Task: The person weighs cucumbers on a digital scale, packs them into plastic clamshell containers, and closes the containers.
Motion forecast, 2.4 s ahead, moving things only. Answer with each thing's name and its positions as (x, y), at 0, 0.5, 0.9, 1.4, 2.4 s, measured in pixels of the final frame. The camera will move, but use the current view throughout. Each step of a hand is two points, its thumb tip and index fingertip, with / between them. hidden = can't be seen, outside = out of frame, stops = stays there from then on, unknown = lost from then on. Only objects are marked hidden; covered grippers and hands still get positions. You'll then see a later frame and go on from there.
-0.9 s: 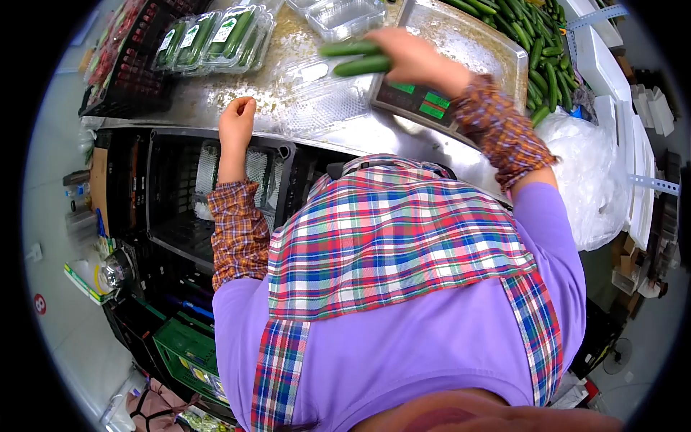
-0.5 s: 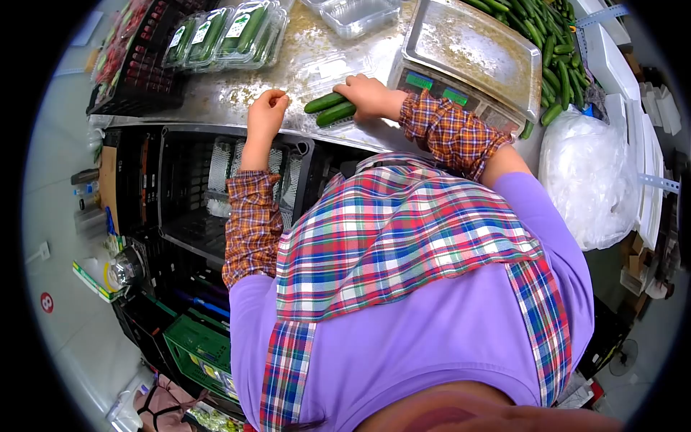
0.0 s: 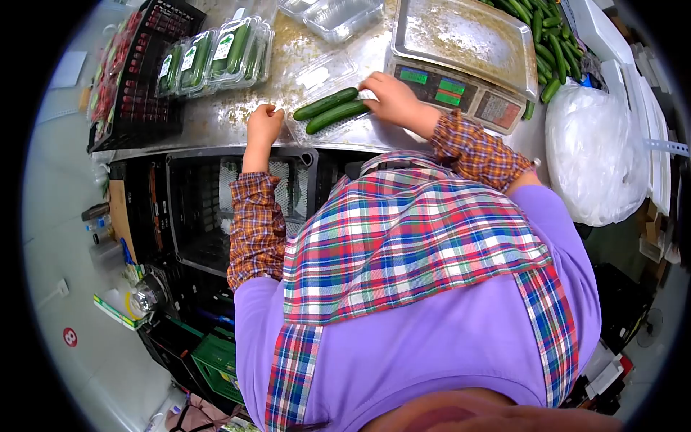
pair of green cucumbers: (333, 110) (339, 111) (339, 111) (354, 111) (344, 91)
clear plastic clamshell container with label: (328, 100) (328, 100) (326, 101) (356, 104) (348, 85)
left hand: (281, 109)/(273, 109) (253, 85)/(272, 86) (257, 82)/(271, 83) (321, 135)/(311, 128) (302, 116)/(294, 104)
right hand: (365, 105)/(361, 88) (382, 111)/(389, 101) (383, 113)/(391, 98) (403, 98)/(400, 108) (383, 105)/(386, 108)

